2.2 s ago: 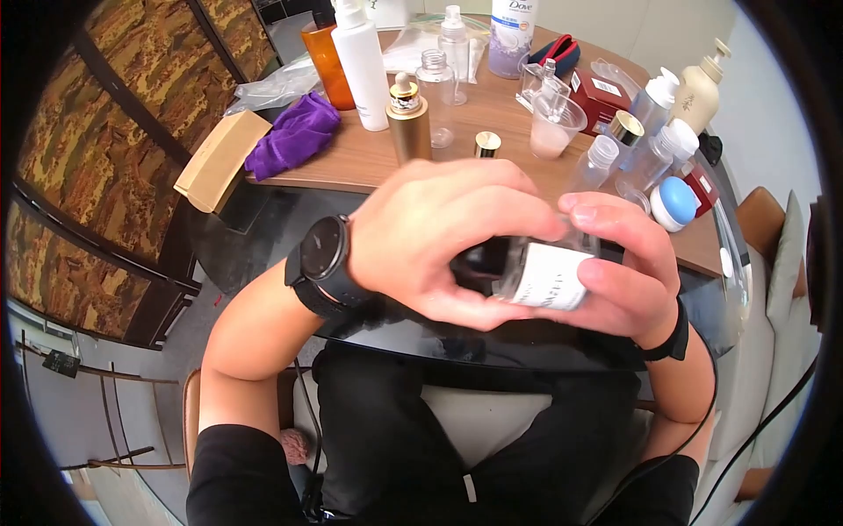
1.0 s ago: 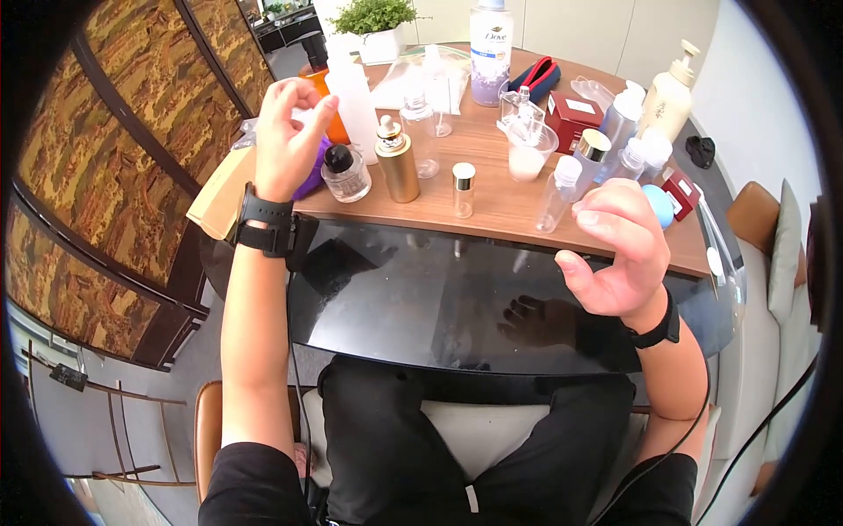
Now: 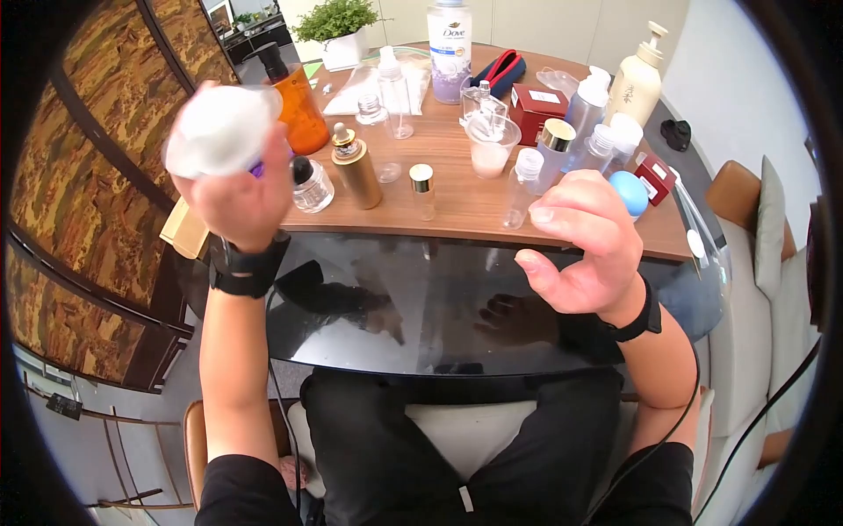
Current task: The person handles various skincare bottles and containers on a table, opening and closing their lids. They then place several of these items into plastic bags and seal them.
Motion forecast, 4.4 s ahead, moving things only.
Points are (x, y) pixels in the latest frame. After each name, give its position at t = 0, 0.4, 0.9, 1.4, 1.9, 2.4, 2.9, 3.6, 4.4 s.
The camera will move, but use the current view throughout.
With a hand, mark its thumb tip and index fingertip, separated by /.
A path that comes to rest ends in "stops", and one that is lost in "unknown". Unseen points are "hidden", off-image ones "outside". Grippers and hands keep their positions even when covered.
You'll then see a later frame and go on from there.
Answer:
white spray bottle: (221, 131) (447, 232) (434, 219) (440, 232) (433, 217) (431, 215) (435, 219) (435, 218) (435, 224)
left hand: (283, 125)/(255, 143) (436, 244)/(465, 244) (417, 243)/(452, 226) (419, 245)/(455, 233) (409, 232)/(452, 214) (411, 235)/(451, 205) (412, 239)/(457, 216) (412, 236)/(456, 213) (412, 245)/(459, 224)
right hand: (514, 253)/(538, 218) (492, 274)/(512, 229) (515, 241)/(509, 228) (510, 255)/(506, 210) (508, 254)/(512, 189) (514, 241)/(519, 209) (508, 256)/(525, 189) (520, 252)/(540, 165) (510, 251)/(505, 211)

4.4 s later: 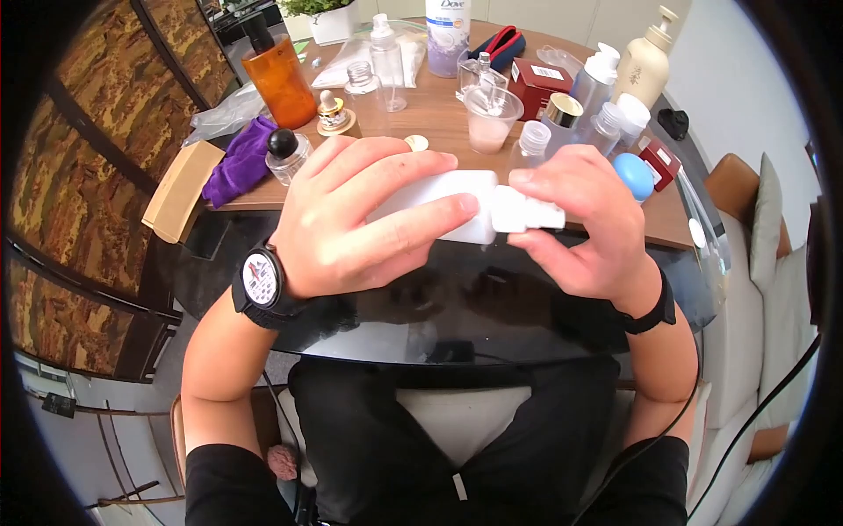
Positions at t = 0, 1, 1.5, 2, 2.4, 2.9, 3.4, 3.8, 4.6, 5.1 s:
white spray bottle: (432, 200) (252, 76) (275, 90) stops
small red carton: (660, 164) (660, 164) (655, 162) (732, 85) (463, 226) (441, 256) (430, 262) (441, 286) (460, 211) (443, 215)
left hand: (404, 223)/(460, 200) (252, 75)/(189, 61) (284, 93)/(247, 63) (278, 90)/(243, 66) (288, 231)/(260, 102) (443, 311)/(480, 174) (443, 328)/(477, 191) (454, 332)/(497, 231) (434, 260)/(410, 215) (435, 254)/(446, 186)
right hand: (516, 232)/(514, 186) (739, 115)/(734, 109) (656, 167)/(666, 141) (705, 98)/(754, 95) (529, 242)/(544, 204) (481, 259)/(471, 237) (483, 269)/(483, 248) (481, 271)/(485, 255) (511, 254)/(532, 224) (517, 276)/(527, 278)

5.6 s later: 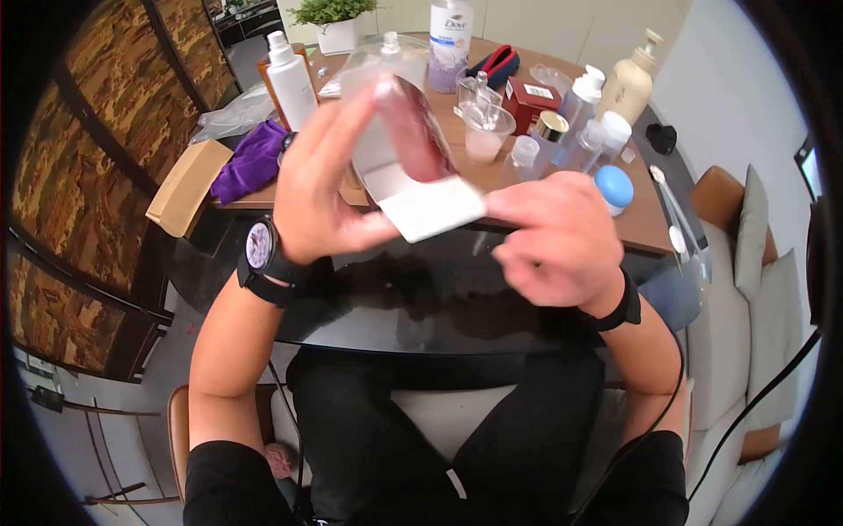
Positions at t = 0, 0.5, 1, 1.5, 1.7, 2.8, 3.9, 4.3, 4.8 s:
small red carton: (402, 164) (337, 117) (408, 159) (435, 197) (429, 189) (441, 203) (432, 192) (425, 194) (419, 192)
small clear vial with gold cap: (419, 173) (409, 181) (457, 185) (475, 176) (469, 175) (450, 193) hidden hidden hidden
left hand: (413, 198)/(389, 84) (348, 156)/(320, 56) (381, 192)/(417, 111) (424, 231)/(445, 130) (416, 223)/(429, 119) (430, 241)/(451, 175) (425, 235)/(412, 149) (436, 235)/(422, 159) (414, 206)/(421, 182)
right hand: (506, 233)/(516, 231) (428, 180)/(416, 153) (484, 197)/(514, 143) (469, 190)/(480, 155) (479, 162)/(496, 150) (470, 177)/(472, 161) (442, 217)/(486, 99) (447, 196)/(437, 131) (435, 217)/(431, 142)

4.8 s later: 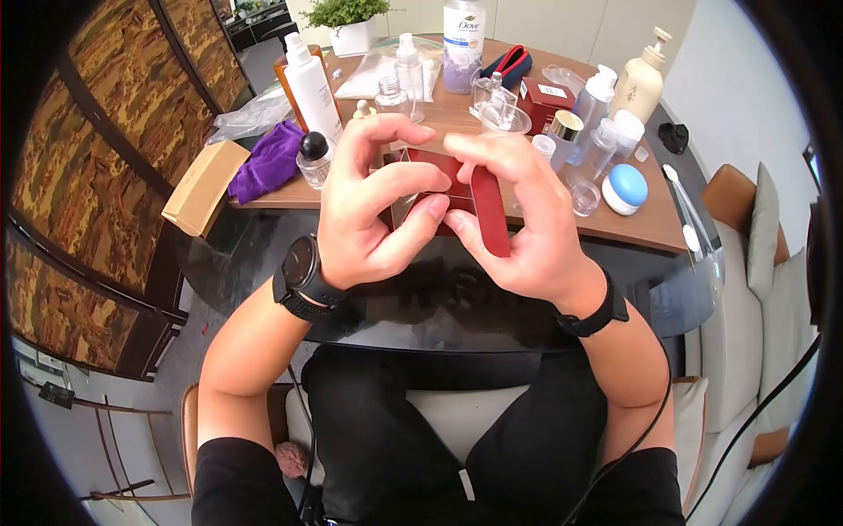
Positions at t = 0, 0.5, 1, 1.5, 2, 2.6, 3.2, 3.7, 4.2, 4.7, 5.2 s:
small red carton: (441, 188) (435, 181) (425, 178) (436, 189) (448, 194) (450, 186) (436, 172) (439, 167) (458, 159) (446, 176) (485, 153)
left hand: (436, 202)/(442, 179) (418, 180)/(411, 165) (424, 191)/(422, 113) (435, 194)/(443, 139) (460, 242)/(457, 144) (461, 256)/(446, 129) (467, 229)/(424, 120) (462, 222)/(428, 136) (452, 232)/(450, 132) (446, 223)/(431, 150) (448, 211)/(428, 144)
right hand: (456, 214)/(454, 139) (460, 199)/(482, 123) (467, 203)/(519, 167) (452, 208)/(501, 139) (451, 214)/(466, 118) (476, 200)/(463, 111) (448, 216)/(442, 142) (426, 246)/(421, 160) (464, 191)/(468, 150) (447, 220)/(459, 174) (486, 203)/(503, 170)

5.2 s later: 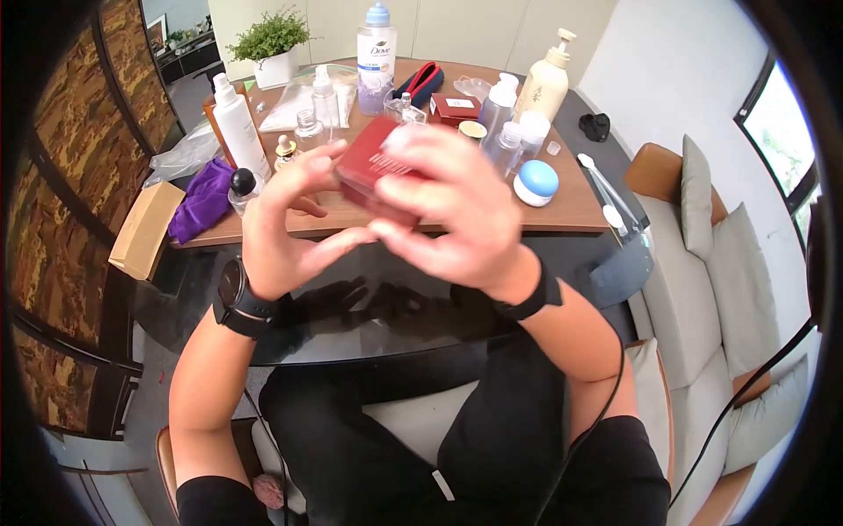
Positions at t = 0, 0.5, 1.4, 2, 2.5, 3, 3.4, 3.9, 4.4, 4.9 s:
small red carton: (385, 171) (573, 170) (568, 181) stops
large red SK-II carton: (454, 110) (454, 110) (450, 109) (455, 39) (382, 149) (411, 178) (369, 173) (372, 180) (379, 169) (367, 165)
left hand: (363, 226)/(338, 170) (351, 231)/(343, 229) (355, 248)/(343, 244) (359, 249)/(346, 246) (358, 174)/(333, 79) (372, 231)/(322, 88) (340, 196)/(338, 101) (394, 229)/(349, 108) (392, 218)/(331, 97) (312, 190)/(316, 107)
right hand: (392, 214)/(398, 183) (573, 175)/(594, 178) (460, 123)/(437, 83) (453, 47)/(431, 13) (388, 184)/(382, 91) (444, 190)/(466, 101) (414, 202)/(443, 116) (423, 190)/(445, 111) (412, 192)/(433, 119) (396, 214)/(436, 135)

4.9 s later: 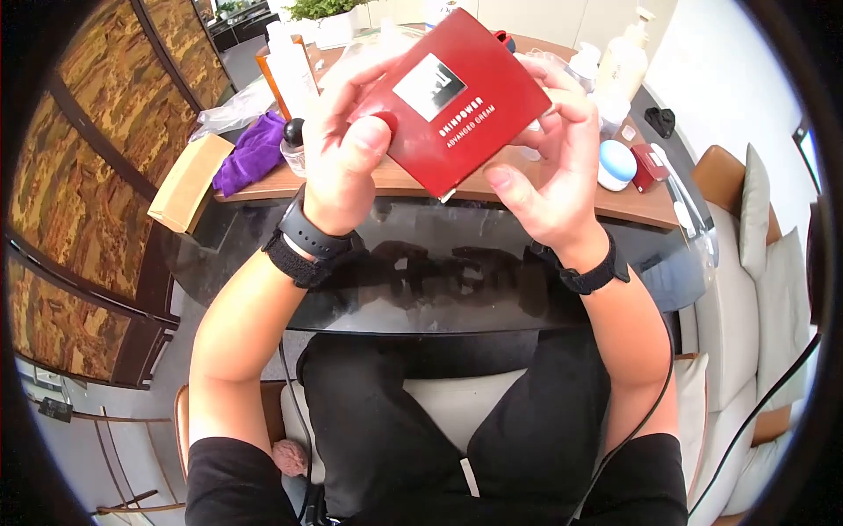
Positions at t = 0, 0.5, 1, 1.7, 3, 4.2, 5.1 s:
large red SK-II carton: (450, 105) (454, 93) (488, 122) (430, 108) (466, 160) (462, 120) (462, 126)
left hand: (381, 128)/(387, 46) (423, 170)/(390, 63) (481, 215)/(442, 117) (455, 161)/(432, 61) (474, 204)/(504, 169) (461, 170)/(428, 97) (450, 186)/(425, 55)
right hand: (477, 171)/(527, 87) (466, 170)/(532, 65) (462, 214)/(544, 60) (465, 181)/(505, 70) (542, 132)/(573, 59) (593, 136)/(651, 71) (538, 134)/(516, 123)

